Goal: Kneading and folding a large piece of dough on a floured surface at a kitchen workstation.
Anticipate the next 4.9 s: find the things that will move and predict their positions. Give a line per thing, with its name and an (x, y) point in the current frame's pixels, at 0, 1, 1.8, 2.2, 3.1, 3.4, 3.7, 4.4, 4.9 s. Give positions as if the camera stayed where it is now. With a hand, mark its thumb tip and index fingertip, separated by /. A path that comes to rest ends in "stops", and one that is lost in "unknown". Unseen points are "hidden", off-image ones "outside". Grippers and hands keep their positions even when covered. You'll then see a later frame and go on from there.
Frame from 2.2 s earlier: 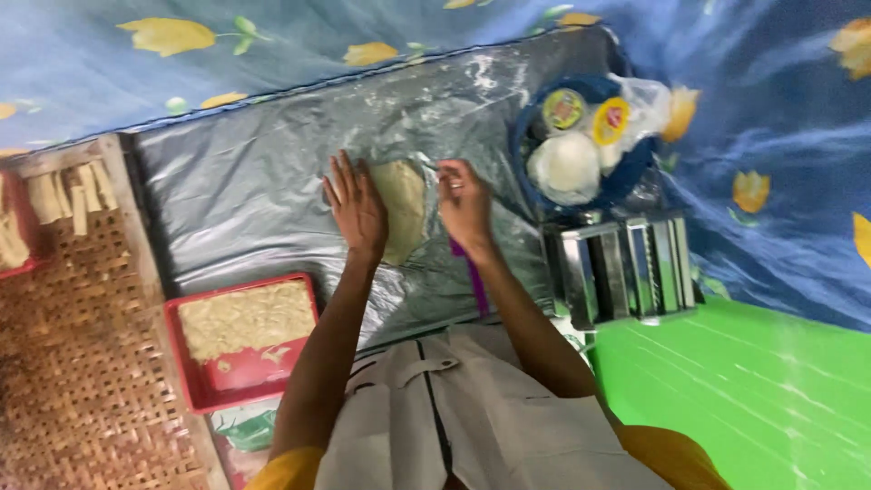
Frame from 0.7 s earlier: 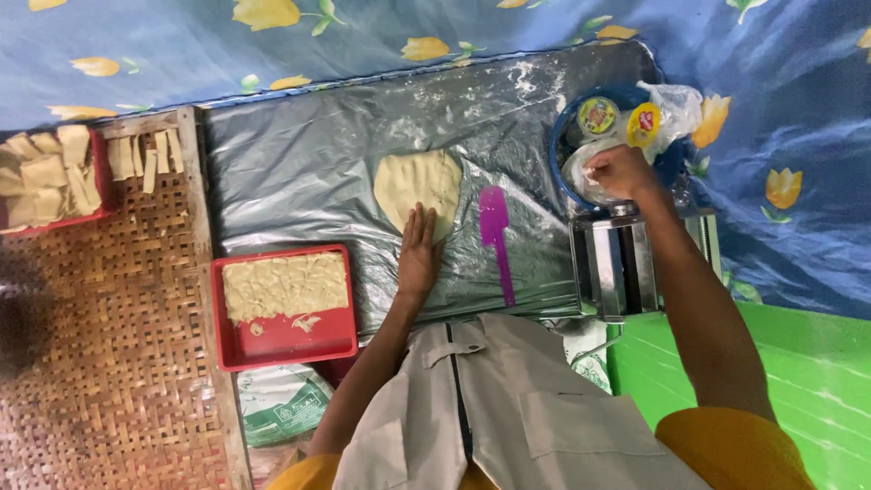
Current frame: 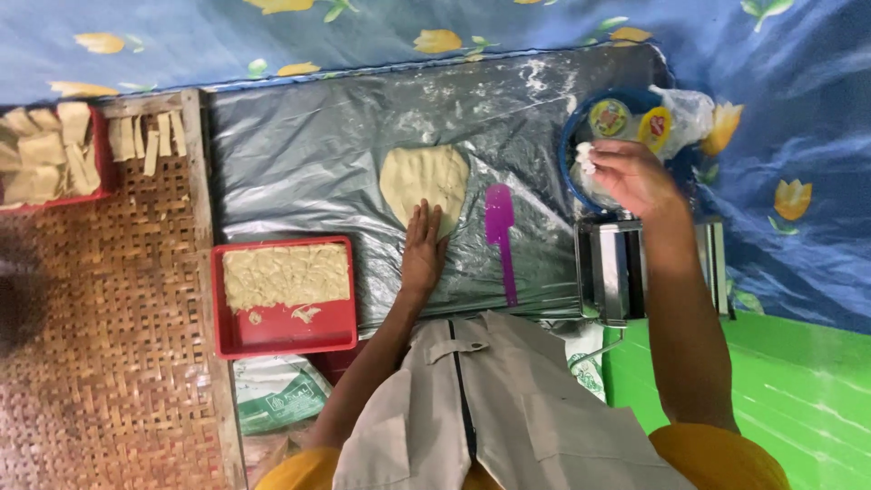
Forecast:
left hand: (448, 240)/(439, 206) (446, 240)/(438, 209) (401, 238)/(403, 228) (429, 244)/(417, 222) (428, 252)/(418, 229) (416, 206)/(418, 182) (445, 211)/(426, 173) (412, 187)/(406, 175) (417, 165)/(408, 139)
right hand: (591, 156)/(590, 145) (396, 118)/(392, 117) (399, 142)/(405, 151) (404, 195)/(391, 171) (410, 231)/(412, 195) (443, 205)/(434, 186) (428, 210)/(427, 173) (417, 195)/(426, 162) (424, 174)/(428, 146)

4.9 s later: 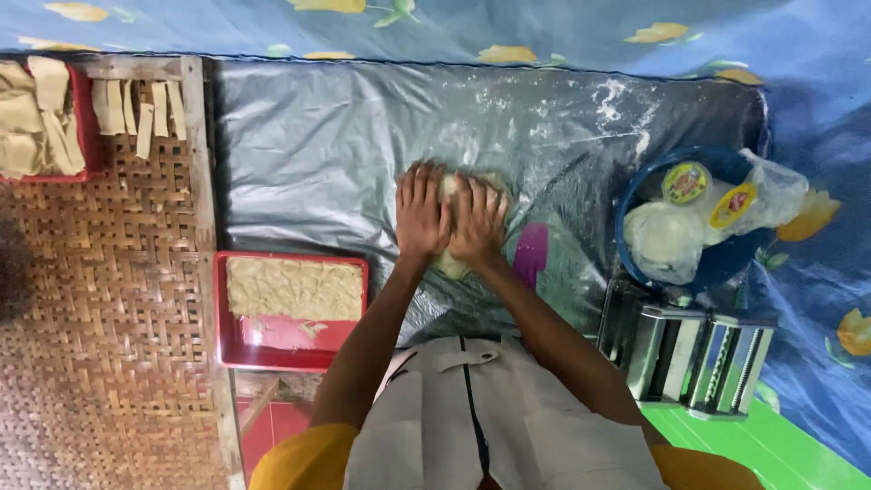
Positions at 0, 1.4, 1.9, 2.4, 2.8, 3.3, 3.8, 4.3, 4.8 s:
large pale dough lump: (453, 218) (462, 271) (457, 268) (459, 259) (465, 259) (473, 265) (453, 221) (456, 232) (457, 210)
left hand: (448, 199)/(442, 164) (444, 298)/(442, 291) (435, 238)/(432, 228) (448, 234)/(440, 235) (454, 234)/(443, 239) (429, 227)/(436, 242) (450, 210)/(428, 202) (425, 201)/(398, 185) (439, 167)/(435, 166)
right hand: (454, 204)/(463, 174) (510, 237)/(512, 226) (457, 226)/(465, 231) (473, 213)/(477, 228) (466, 209)/(469, 212) (489, 211)/(485, 216) (448, 204)/(447, 178) (456, 236)/(451, 220) (484, 156)/(485, 153)

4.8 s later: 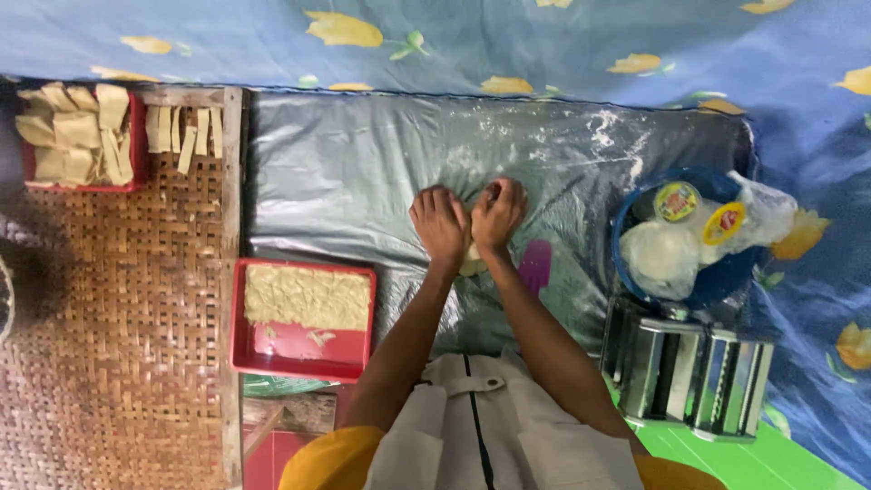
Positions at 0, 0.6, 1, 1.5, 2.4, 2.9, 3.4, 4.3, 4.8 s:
large pale dough lump: (468, 234) (473, 245) (464, 248) (466, 250) (466, 243) (466, 255) (457, 267) (463, 259) (468, 251)
left hand: (452, 197)/(448, 196) (464, 199)/(457, 199) (467, 221)/(457, 213) (459, 214)/(448, 214) (452, 206)/(445, 213) (453, 237)/(444, 232) (444, 228)/(436, 235) (448, 229)/(435, 236) (462, 254)/(439, 231)
right hand: (492, 187)/(494, 184) (483, 187)/(486, 190) (473, 205)/(478, 207) (472, 209)/(473, 216) (476, 200)/(482, 199) (478, 226)/(476, 236) (468, 237)/(471, 241) (462, 224)/(476, 226) (485, 258)/(498, 234)

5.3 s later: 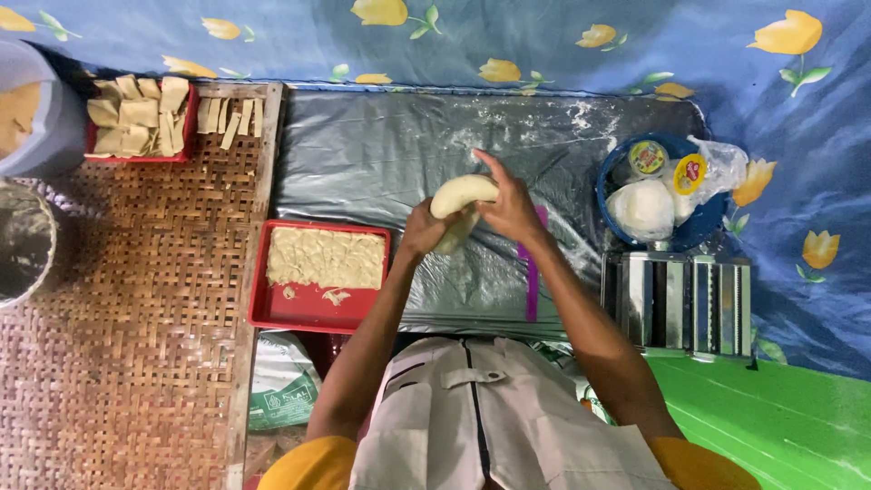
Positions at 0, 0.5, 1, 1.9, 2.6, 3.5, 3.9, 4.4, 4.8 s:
large pale dough lump: (460, 207) (456, 216) (476, 209) (465, 215) (473, 207) (465, 226) (472, 209) (483, 217) (471, 219)
left hand: (467, 211)/(451, 203) (456, 201)/(463, 204) (501, 228)/(482, 208) (461, 193)/(459, 205) (486, 232)/(469, 210) (476, 218)/(467, 212) (486, 235)/(470, 193) (487, 193)/(474, 210) (465, 181)/(464, 201)
right hand: (476, 208)/(469, 151) (455, 267)/(455, 209) (503, 178)/(487, 194) (500, 178)/(485, 195) (475, 204)/(485, 177) (488, 201)/(488, 217) (495, 179)/(496, 184) (506, 176)/(490, 198) (466, 195)/(468, 178)

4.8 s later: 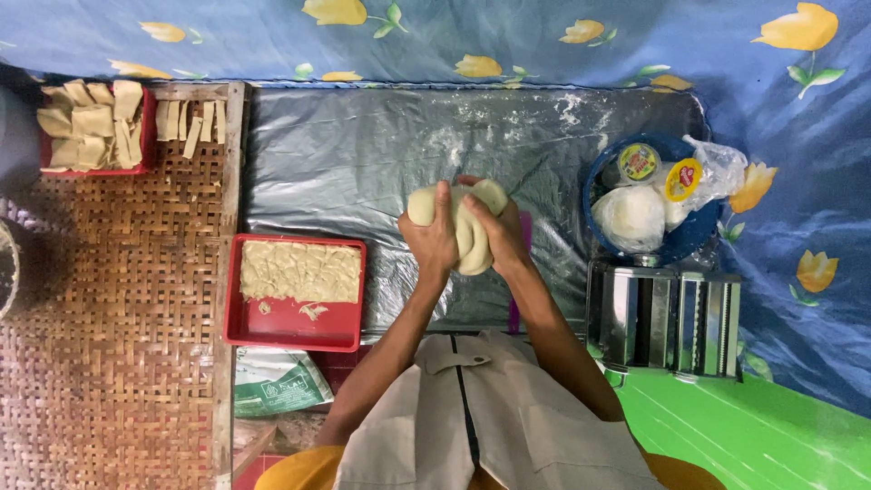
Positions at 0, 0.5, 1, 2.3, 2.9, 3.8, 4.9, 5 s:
large pale dough lump: (463, 222) (477, 214) (465, 236) (470, 238) (469, 212) (460, 215) stops
left hand: (456, 182)/(456, 203) (470, 187)/(441, 165) (474, 238)/(466, 224) (437, 196)/(417, 164) (468, 217)/(455, 196) (432, 210)/(459, 195) (417, 200)/(458, 191) (420, 199)/(459, 191)
right hand: (457, 198)/(459, 179) (488, 174)/(485, 185) (492, 174)/(520, 158) (478, 195)/(477, 222) (498, 190)/(487, 191) (625, 209)/(635, 202) (617, 211)/(615, 209) (626, 202)/(625, 196)

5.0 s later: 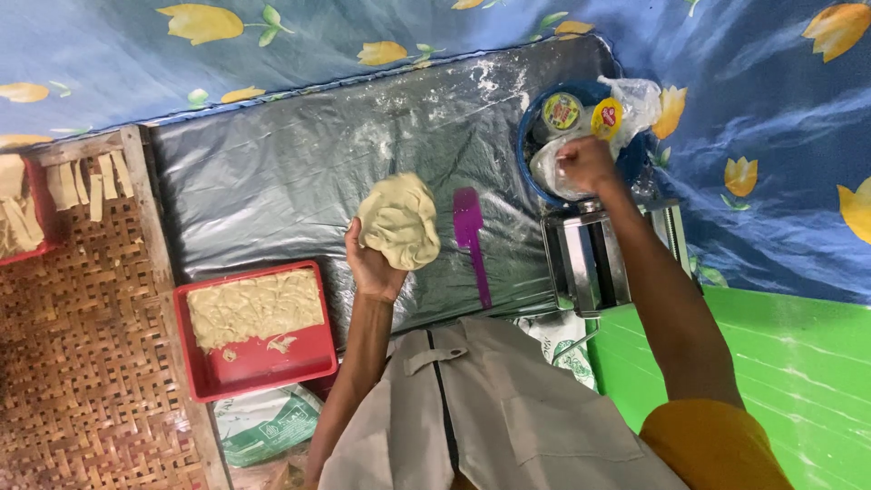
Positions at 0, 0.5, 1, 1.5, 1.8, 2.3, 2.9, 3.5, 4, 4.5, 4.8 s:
large pale dough lump: (400, 220) (410, 216) (422, 223) (406, 215) (397, 200) (401, 211) (409, 242) (394, 229) (391, 239) (387, 217) (375, 224)
left hand: (351, 214)/(390, 195) (364, 205)/(406, 191) (427, 250)/(429, 224) (405, 230)/(414, 205) (401, 208)/(409, 194) (419, 230)/(409, 208) (383, 207)/(416, 212) (386, 200)/(390, 214) (360, 207)/(381, 206) (398, 211)/(358, 185) (342, 189)/(359, 205)
right hand: (559, 164)/(556, 158) (544, 158)/(539, 138) (419, 185)/(408, 178) (431, 176)/(407, 171) (413, 201)/(386, 200) (388, 186)/(373, 170) (406, 183)/(423, 209) (385, 182)/(379, 176) (381, 218)/(389, 207) (406, 169)/(387, 183) (386, 190)/(382, 199)

